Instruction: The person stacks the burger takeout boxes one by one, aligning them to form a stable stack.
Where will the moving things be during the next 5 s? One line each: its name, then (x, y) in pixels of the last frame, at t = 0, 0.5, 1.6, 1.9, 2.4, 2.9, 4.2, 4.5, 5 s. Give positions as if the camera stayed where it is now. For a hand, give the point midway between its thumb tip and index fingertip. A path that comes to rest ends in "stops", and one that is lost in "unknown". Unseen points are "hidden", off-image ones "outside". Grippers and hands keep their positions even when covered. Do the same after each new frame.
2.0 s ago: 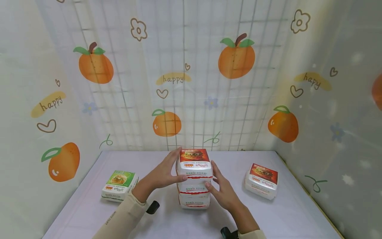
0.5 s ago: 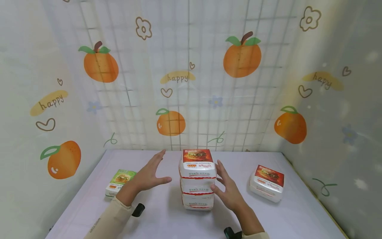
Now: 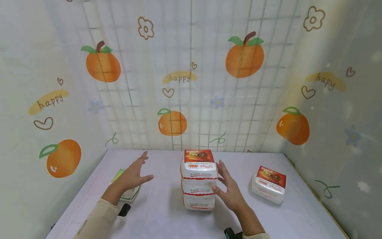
green and white burger box: (125, 186) (125, 186) (126, 185) (130, 184) (133, 182) (135, 182) (148, 164) (152, 155) (154, 148)
left hand: (164, 161) (148, 164) (136, 181) (139, 180) (141, 176) (142, 181) (154, 164) (158, 156) (159, 148)

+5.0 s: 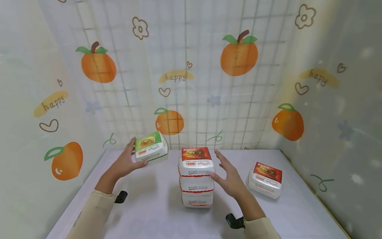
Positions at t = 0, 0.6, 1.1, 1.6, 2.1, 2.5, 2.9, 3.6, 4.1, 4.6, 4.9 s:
green and white burger box: (151, 147) (150, 139) (160, 135) (170, 135) (180, 135) (190, 139) (194, 140) (197, 143) (197, 144) stops
left hand: (156, 147) (155, 139) (164, 136) (174, 135) (184, 135) (192, 136) (195, 137) (196, 139) (196, 139) (195, 143) (196, 143)
right hand: (223, 159) (223, 154) (221, 151) (220, 149) (219, 147) (222, 145) (222, 144) (224, 145) (223, 147) (223, 149) (223, 151)

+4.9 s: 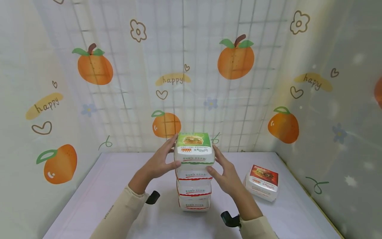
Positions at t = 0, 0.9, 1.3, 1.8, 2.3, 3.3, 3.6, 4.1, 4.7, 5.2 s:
right hand: (220, 153) (221, 155) (222, 156) (222, 156) (223, 157) (220, 153) (220, 154) (220, 155) (221, 156) (226, 159)

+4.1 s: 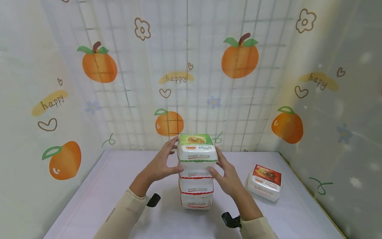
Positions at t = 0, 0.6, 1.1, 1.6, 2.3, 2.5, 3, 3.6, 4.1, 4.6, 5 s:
red and white burger box: (264, 183) (264, 183) (264, 183) (264, 183) (264, 183) (264, 183) (264, 183) (266, 182) (263, 182) (251, 183) (243, 181)
right hand: (223, 154) (224, 155) (229, 159) (241, 165) (262, 171) (269, 173) (275, 177) (277, 182) (275, 182) (263, 182) (258, 185)

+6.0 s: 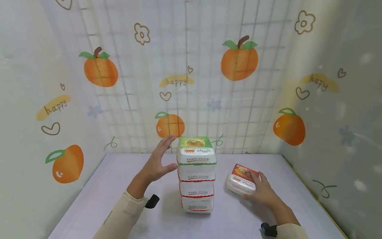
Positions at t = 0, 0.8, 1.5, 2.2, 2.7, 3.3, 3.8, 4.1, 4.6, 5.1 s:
red and white burger box: (242, 181) (239, 180) (238, 180) (240, 164) (240, 145) (236, 131) (224, 126) (216, 126) (204, 127) (200, 128)
left hand: (190, 149) (192, 149) (192, 149) (195, 147) (196, 144) (197, 142) (194, 137) (194, 135) (196, 131) (195, 130)
right hand: (255, 180) (255, 179) (252, 177) (258, 164) (258, 147) (256, 133) (245, 124) (237, 122) (225, 123) (222, 124)

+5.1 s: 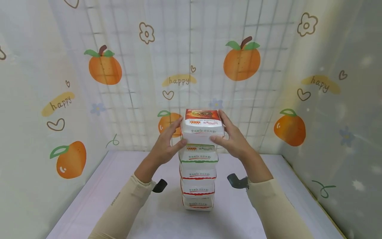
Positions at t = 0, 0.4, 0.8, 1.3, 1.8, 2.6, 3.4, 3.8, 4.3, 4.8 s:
right hand: (224, 123) (221, 125) (221, 128) (222, 129) (222, 128) (223, 128) (223, 131) stops

